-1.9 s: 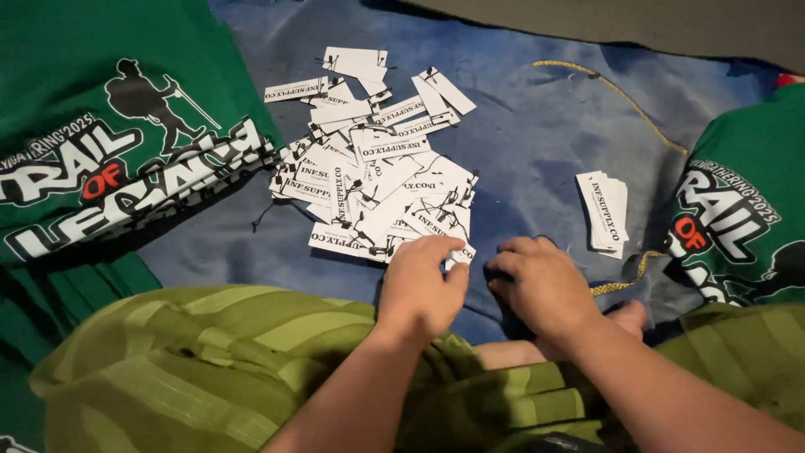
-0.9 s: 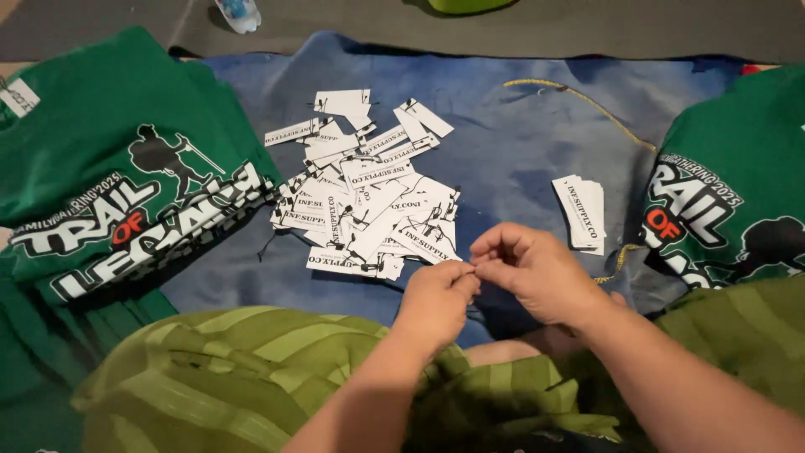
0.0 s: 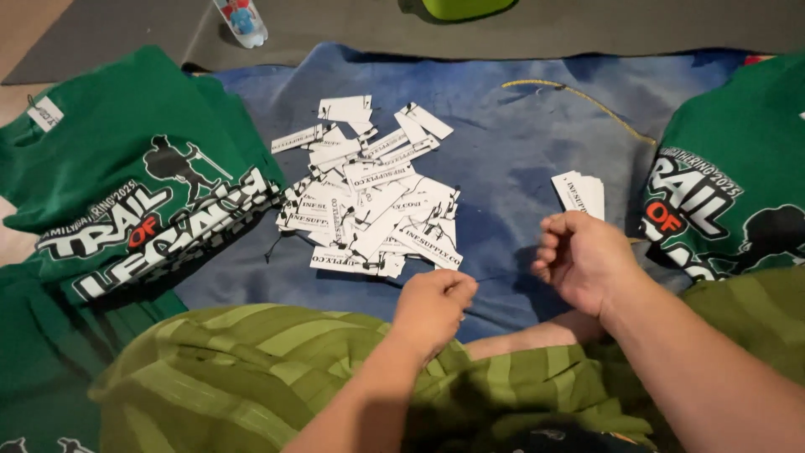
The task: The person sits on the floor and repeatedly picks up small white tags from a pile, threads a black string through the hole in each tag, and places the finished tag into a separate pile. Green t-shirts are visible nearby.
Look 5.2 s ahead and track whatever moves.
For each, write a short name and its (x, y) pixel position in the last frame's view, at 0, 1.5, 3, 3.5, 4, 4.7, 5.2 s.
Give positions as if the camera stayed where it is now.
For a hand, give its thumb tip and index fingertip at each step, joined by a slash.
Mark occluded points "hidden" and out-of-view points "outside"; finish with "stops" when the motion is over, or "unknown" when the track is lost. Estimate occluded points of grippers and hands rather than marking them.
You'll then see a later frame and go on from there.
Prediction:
white printed hang tag: (576, 196) (458, 255) (460, 319) (453, 312) (458, 308) stops
left hand: (469, 285)/(472, 288) (450, 256)/(449, 256) (473, 275)/(482, 272) (455, 264)/(465, 267) (450, 258)/(455, 248) (449, 255)/(455, 250) (443, 255)/(439, 242)
right hand: (554, 222)/(546, 222) (485, 272)/(494, 267) (482, 253)/(447, 246) (478, 262)/(477, 267) (469, 245)/(471, 250) (473, 246)/(474, 260) (457, 253)/(465, 263)

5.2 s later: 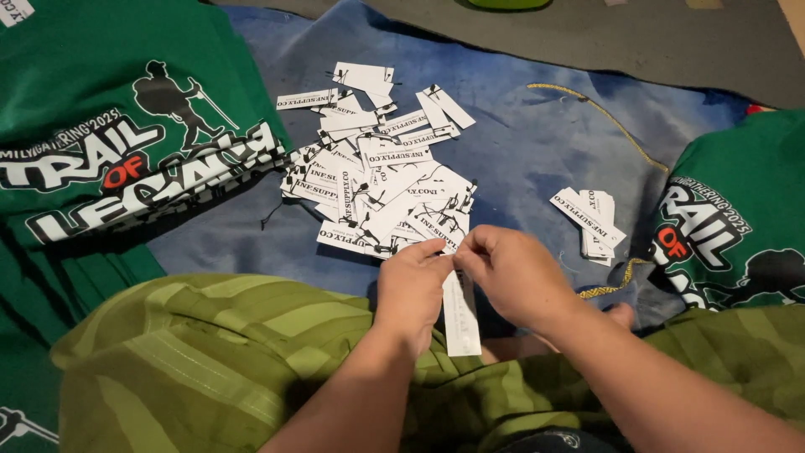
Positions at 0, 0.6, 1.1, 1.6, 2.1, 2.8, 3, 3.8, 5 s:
white printed hang tag: (460, 312) (472, 302) (452, 313) (466, 307) (442, 267) (440, 279) (442, 278) (442, 274) (439, 282)
black tag string: (450, 255) (456, 250) (449, 241) (442, 232) (435, 223) (439, 236) (441, 237) hidden hidden
left hand: (449, 257)/(441, 243) (454, 263)/(450, 234) (440, 255)/(415, 220) (486, 267)/(481, 263) (443, 234)/(445, 227) (445, 241)/(450, 241) (447, 245)/(438, 236) (448, 229)/(453, 240) (429, 228)/(437, 235)
right hand: (465, 257)/(469, 268) (474, 258)/(470, 261) (465, 264)/(465, 272) (476, 253)/(485, 261) (543, 265)/(546, 265) (466, 246)/(466, 254) (468, 249)/(466, 256) (452, 237)/(454, 239) (449, 242)/(448, 245)

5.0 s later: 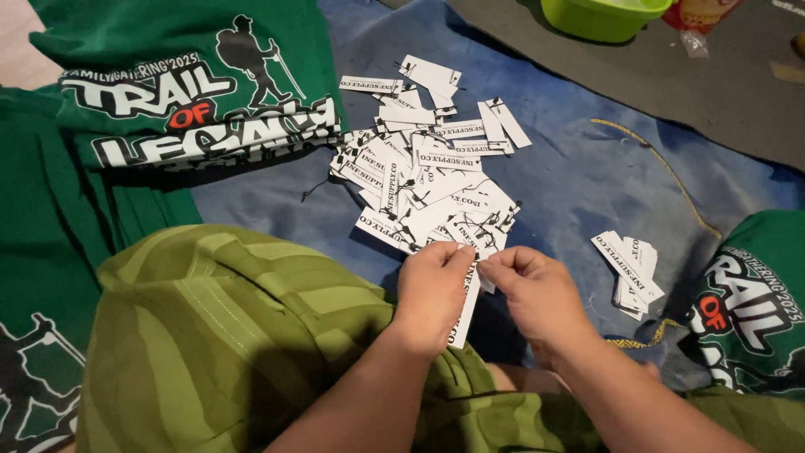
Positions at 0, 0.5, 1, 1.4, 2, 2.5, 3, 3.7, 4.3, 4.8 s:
white printed hang tag: (465, 305) (466, 324) (467, 304) (473, 301) (473, 311) (461, 289) (459, 293) (456, 300) (456, 320) (461, 320)
black tag string: hidden hidden hidden hidden hidden (439, 254) hidden hidden (475, 270) (475, 274)
left hand: (470, 248)/(474, 257) (471, 249)/(485, 282) (458, 257)/(466, 266) (458, 245)/(467, 257) (462, 255)/(476, 248) (455, 243)/(455, 243) (468, 242)/(481, 262) (462, 252)/(460, 251) (466, 262)/(472, 281) (472, 268)/(476, 280)
right hand: (485, 267)/(484, 270) (467, 262)/(461, 268) (480, 260)/(478, 253) (481, 248)/(481, 257) (480, 256)/(476, 262) (475, 255)/(478, 264) (467, 261)/(467, 271) (483, 268)/(478, 280) (481, 282)/(477, 292) (488, 287)/(482, 291)

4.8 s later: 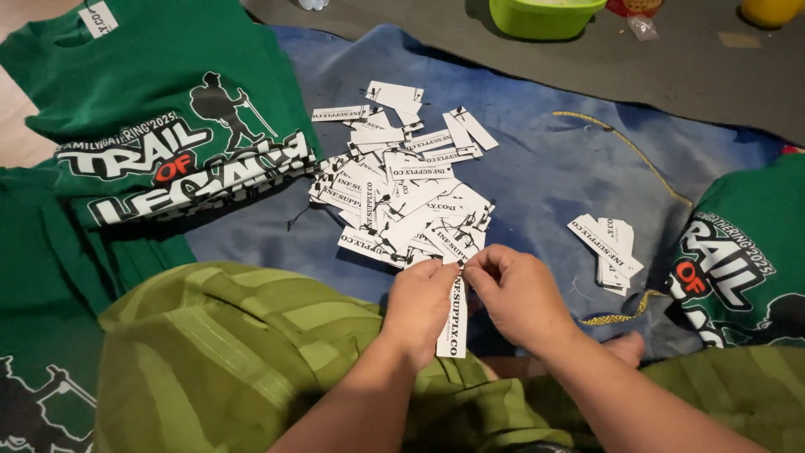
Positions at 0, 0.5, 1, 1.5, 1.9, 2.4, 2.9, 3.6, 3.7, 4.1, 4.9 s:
white printed hang tag: (455, 312) (460, 317) (460, 330) (465, 341) (472, 340) (488, 316) (491, 320) (487, 321) (480, 298) (457, 230) (391, 182)
black tag string: (460, 267) (459, 273) (457, 279) hidden hidden hidden hidden (469, 269) (465, 255) (450, 190) hidden
left hand: (456, 262)/(463, 273) (466, 267)/(470, 275) (474, 274)/(474, 276) (469, 278)/(472, 275) (478, 279)/(484, 275) (474, 257)/(482, 256) (480, 265)/(484, 252) (478, 273)/(473, 267) (460, 259)/(456, 252) (459, 255)/(461, 256) (428, 231)/(428, 237)
right hand: (475, 277)/(470, 281) (485, 269)/(483, 283) (490, 268)/(495, 283) (478, 270)/(482, 283) (483, 274)/(484, 279) (480, 267)/(477, 264) (482, 268)/(477, 270) (480, 267)/(488, 262) (477, 278)/(481, 286) (485, 213)/(478, 226) (468, 203)/(478, 208)

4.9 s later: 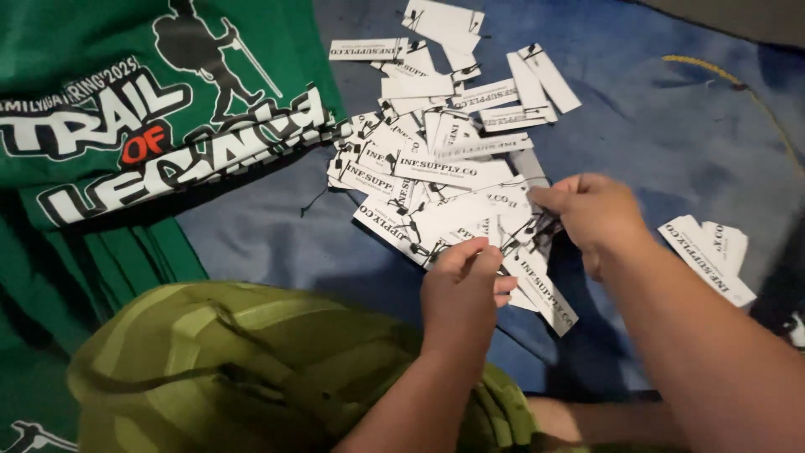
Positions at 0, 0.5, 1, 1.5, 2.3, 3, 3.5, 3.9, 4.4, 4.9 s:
white printed hang tag: (531, 174) (582, 225) (527, 288) (506, 261) (552, 311) (528, 340) (514, 338) (522, 353) (507, 365) (510, 365)
black tag string: hidden (584, 221) (535, 275) hidden hidden (540, 287) (533, 296) (533, 300) (533, 305) (533, 311)
left hand: (491, 249)/(486, 246) (530, 275)/(516, 256) (508, 275)/(496, 257) (462, 265)/(462, 254) (528, 299)/(502, 250) (528, 298)/(545, 298) (516, 288)/(522, 288) (541, 297)/(537, 286) (528, 285)/(530, 284) (526, 290)/(527, 283)
right hand: (538, 194)/(550, 201) (580, 233)/(594, 221) (591, 266)/(593, 265) (633, 263)/(635, 260) (569, 311)/(573, 320) (557, 306)/(553, 311) (541, 320)/(547, 328) (562, 309)/(556, 316) (541, 317)/(540, 314) (545, 315)/(537, 325)

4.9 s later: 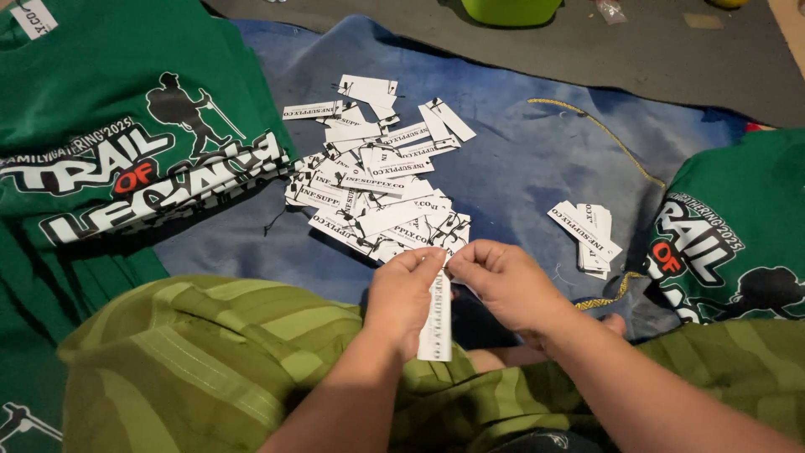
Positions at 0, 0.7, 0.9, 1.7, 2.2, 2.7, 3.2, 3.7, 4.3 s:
white printed hang tag: (436, 315) (436, 311) (435, 310) (454, 312) (440, 298) (433, 315) (441, 303) (442, 298) (441, 306)
black tag string: (447, 268) (448, 262) (448, 260) hidden hidden hidden (452, 256) (444, 246) hidden
left hand: (439, 254)/(443, 253) (456, 243)/(471, 252) (443, 248)/(451, 250) (453, 249)/(468, 272) (437, 244)/(440, 252) (438, 238)/(462, 272) (452, 257)/(450, 253) (444, 247)/(445, 240) (440, 246)/(449, 256)
right hand: (452, 265)/(449, 274) (448, 266)/(443, 272) (456, 270)/(451, 275) (457, 265)/(456, 270) (459, 259)/(459, 267) (438, 264)/(435, 276) (464, 269)/(465, 271) (463, 262)/(459, 266) (455, 270)/(455, 272)

